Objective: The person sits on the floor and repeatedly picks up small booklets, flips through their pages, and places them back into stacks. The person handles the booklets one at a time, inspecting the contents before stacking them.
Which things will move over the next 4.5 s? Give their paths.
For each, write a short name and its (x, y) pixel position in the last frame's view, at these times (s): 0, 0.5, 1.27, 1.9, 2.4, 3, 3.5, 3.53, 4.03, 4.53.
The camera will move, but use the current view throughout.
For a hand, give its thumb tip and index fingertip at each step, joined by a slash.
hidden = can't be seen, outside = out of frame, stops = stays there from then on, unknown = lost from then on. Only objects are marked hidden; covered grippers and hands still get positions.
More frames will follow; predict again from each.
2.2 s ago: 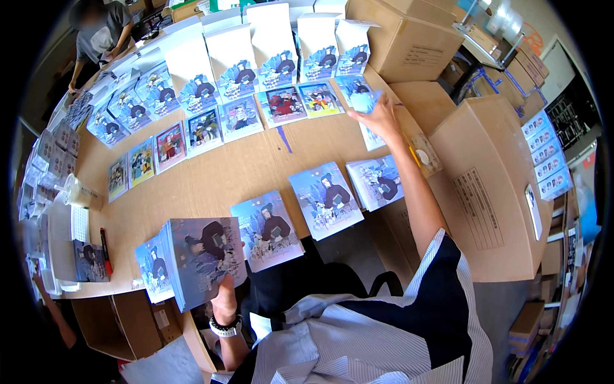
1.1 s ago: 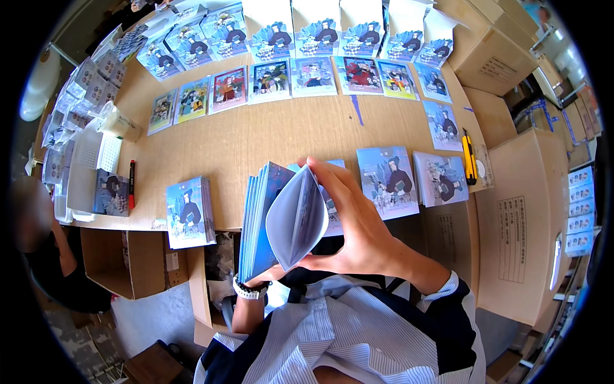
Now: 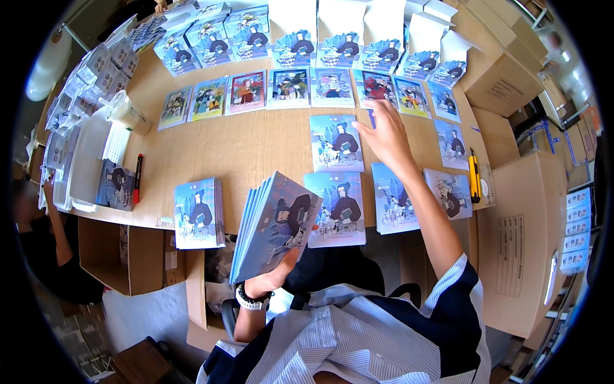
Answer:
stack of blue illustrated envelopes: (274, 227) (267, 222) (254, 217) (224, 242) (236, 239) (254, 230) (207, 269) (205, 269) (214, 245) (210, 255)
blue illustrated envelope: hidden (298, 204) (301, 162) (238, 153) stops
blue illustrated envelope: hidden hidden hidden hidden (259, 207) (316, 185) (221, 127) (214, 126) (199, 148) (199, 148)
blue illustrated envelope: hidden hidden hidden hidden hidden hidden hidden hidden (226, 240) (224, 221)
left hand: (297, 252)/(299, 225) (308, 250)/(302, 215) (279, 238)/(278, 217) (255, 247)/(243, 224) (279, 254)/(279, 233) (281, 254)/(279, 231) (242, 273)/(211, 234) (240, 273)/(211, 234) (250, 259)/(236, 236) (253, 264)/(242, 245)
right hand: (355, 128)/(364, 106) (296, 254)/(317, 149) (292, 170)/(323, 118) (240, 157)/(248, 120) (266, 255)/(269, 152) (302, 218)/(339, 128) (219, 105)/(228, 101) (212, 106)/(225, 101) (227, 280)/(188, 185) (230, 255)/(210, 159)

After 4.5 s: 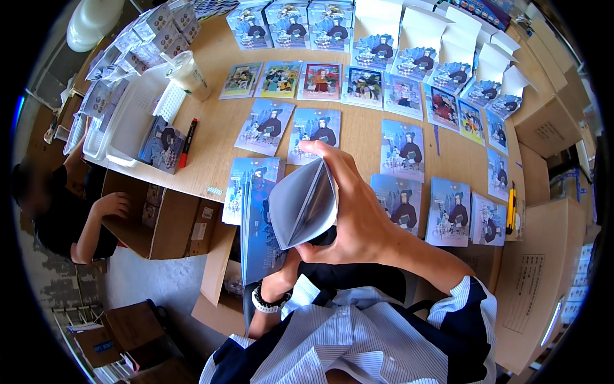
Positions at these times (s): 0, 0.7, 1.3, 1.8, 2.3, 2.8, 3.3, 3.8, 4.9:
stack of blue illustrated envelopes: (259, 235) (279, 228) (292, 222) (295, 220) (301, 223) (306, 224) (312, 224) (318, 220) (317, 226)
blue illustrated envelope: (302, 204) (348, 176) (353, 139) (357, 137) (357, 134) (356, 140) (355, 137) (363, 138) (363, 138)
left hand: (302, 252)/(296, 231) (307, 239)/(290, 205) (317, 236)/(302, 196) (319, 235)/(311, 197) (327, 238)/(309, 193) (328, 239)/(316, 196) (335, 241)/(323, 199) (337, 242)/(333, 202) (346, 245)/(331, 197)
right hand: (296, 239)/(316, 137) (319, 222)/(385, 134) (371, 138)/(375, 113) (306, 175)/(300, 155) (327, 158)/(334, 129) (368, 158)/(372, 137) (367, 158)/(369, 132) (342, 230)/(349, 152) (453, 140)/(451, 138)

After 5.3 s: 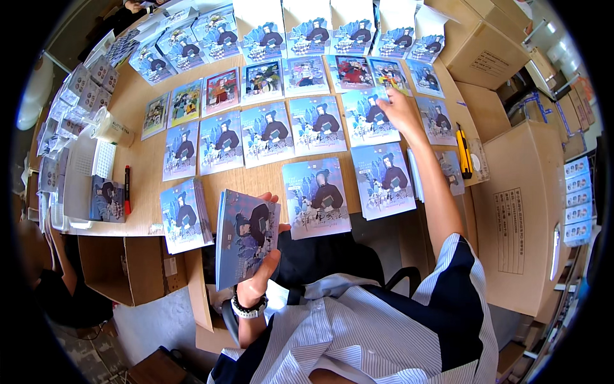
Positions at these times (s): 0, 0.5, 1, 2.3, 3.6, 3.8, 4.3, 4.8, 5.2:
stack of blue illustrated envelopes: (247, 236) (274, 232) (257, 235) hidden hidden hidden hidden hidden hidden
second stack of blue illustrated envelopes: (185, 215) (185, 215) (185, 215) (185, 215) (185, 215) (185, 215) (185, 215) (185, 215) (209, 229)
blue illustrated envelope: hidden (283, 230) (300, 208) (405, 119) stops
blue illustrated envelope: hidden hidden hidden (266, 232) (247, 236) (228, 230) (152, 156) (148, 163) (148, 163)
left hand: (278, 252)/(258, 207) (302, 254)/(283, 201) (293, 254)/(263, 202) (293, 247)/(260, 189) (276, 251)/(250, 214) (240, 241)/(237, 228) (147, 155)/(148, 155) (170, 209)/(157, 200) (215, 245)/(179, 227)
right hand: (375, 103)/(380, 96) (286, 280)/(280, 173) (294, 243)/(323, 147) (421, 121)/(425, 109) (243, 274)/(255, 187) (237, 276)/(246, 187) (253, 267)/(235, 228) (235, 260)/(233, 222) (212, 238)/(218, 207)

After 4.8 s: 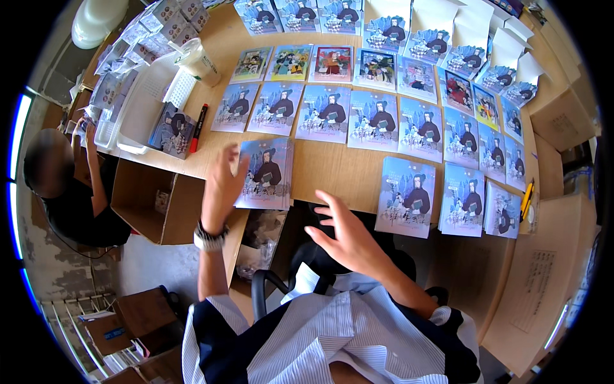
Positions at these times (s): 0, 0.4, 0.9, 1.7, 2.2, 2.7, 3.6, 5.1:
second stack of blue illustrated envelopes: (265, 174) (283, 192) (293, 170) (306, 188) (293, 186) (285, 193) (281, 202) (270, 261)
blue illustrated envelope: hidden hidden hidden hidden (323, 187) (315, 191) (386, 116) (375, 120)
left hand: (247, 160)/(235, 146) (286, 211)/(250, 180) (293, 183)/(274, 158) (313, 238)/(302, 163) (306, 222)/(309, 189) (307, 228)/(300, 194) (285, 227)/(286, 208) (292, 282)/(295, 257)
right hand: (309, 232)/(319, 194) (288, 202)/(302, 174) (304, 179)/(316, 142) (299, 233)/(329, 147) (311, 223)/(337, 152) (298, 230)/(340, 154) (395, 98)/(406, 81) (279, 291)/(294, 236)

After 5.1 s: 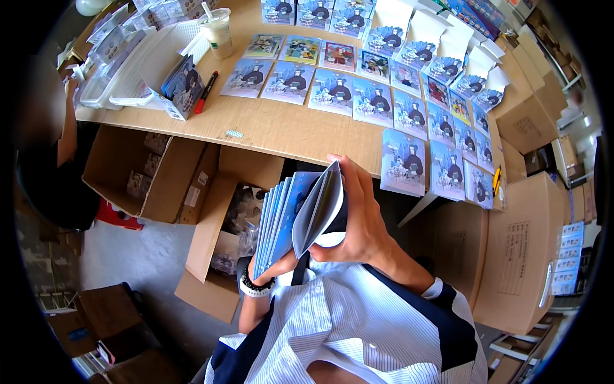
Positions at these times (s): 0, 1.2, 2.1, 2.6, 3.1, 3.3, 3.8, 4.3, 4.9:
second stack of blue illustrated envelopes: (280, 221) (398, 198) (374, 194) (393, 171) (399, 176) (399, 176) (380, 176) (393, 180) (366, 163)
blue illustrated envelope: (319, 208) (453, 186) (449, 188) (468, 143) (468, 137) stops
blue illustrated envelope: hidden hidden hidden hidden hidden (420, 176) (436, 164) (464, 169) (414, 114)
left hand: (304, 243)/(309, 213) (403, 219)/(414, 201) (384, 215)/(393, 200) (402, 198)/(398, 185) (407, 203)/(408, 193) (410, 206)/(415, 192) (402, 210)/(406, 195) (403, 205)/(406, 190) (378, 184)/(376, 171)
right hand: (303, 242)/(346, 156) (445, 206)/(477, 165) (441, 191)/(477, 157) (479, 141)/(484, 135) (464, 140)/(470, 128) (413, 197)/(451, 128) (415, 195)/(466, 133) (434, 185)/(493, 140) (425, 103)/(430, 98)

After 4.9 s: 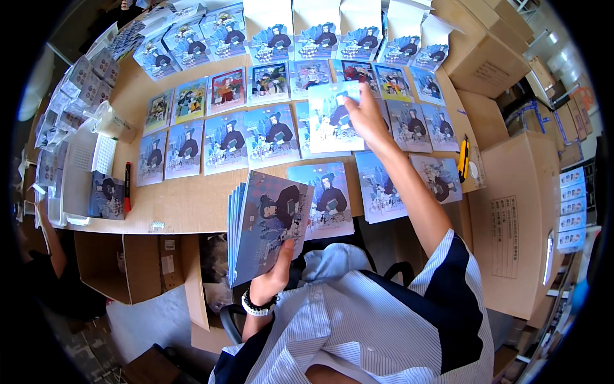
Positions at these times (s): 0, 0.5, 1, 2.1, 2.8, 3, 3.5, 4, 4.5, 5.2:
second stack of blue illustrated envelopes: (270, 225) (278, 223) (274, 233) (256, 233) (197, 242) (225, 238) (240, 234) (252, 230) (253, 233) (230, 238)
blue illustrated envelope: (336, 117) (318, 128) stops
blue illustrated envelope: hidden (293, 210) (316, 204) (311, 178) (223, 144) stops
blue illustrated envelope: hidden hidden hidden hidden hidden (231, 219) (305, 178) (334, 163) (332, 165) (273, 161)
left hand: (289, 244)/(285, 227) (304, 242)/(300, 223) (302, 250)/(302, 231) (277, 253)/(275, 233) (218, 261)/(203, 238) (237, 262)/(226, 240) (258, 253)/(253, 232) (268, 253)/(264, 230) (270, 253)/(268, 228) (248, 255)/(241, 230)
right hand: (343, 100)/(349, 90) (295, 254)/(294, 165) (305, 242)/(335, 153) (302, 219)/(330, 143) (226, 156)/(233, 116) (234, 260)/(214, 174) (296, 204)/(333, 118) (310, 195)/(365, 117) (306, 195)/(360, 115) (252, 200)/(294, 102)

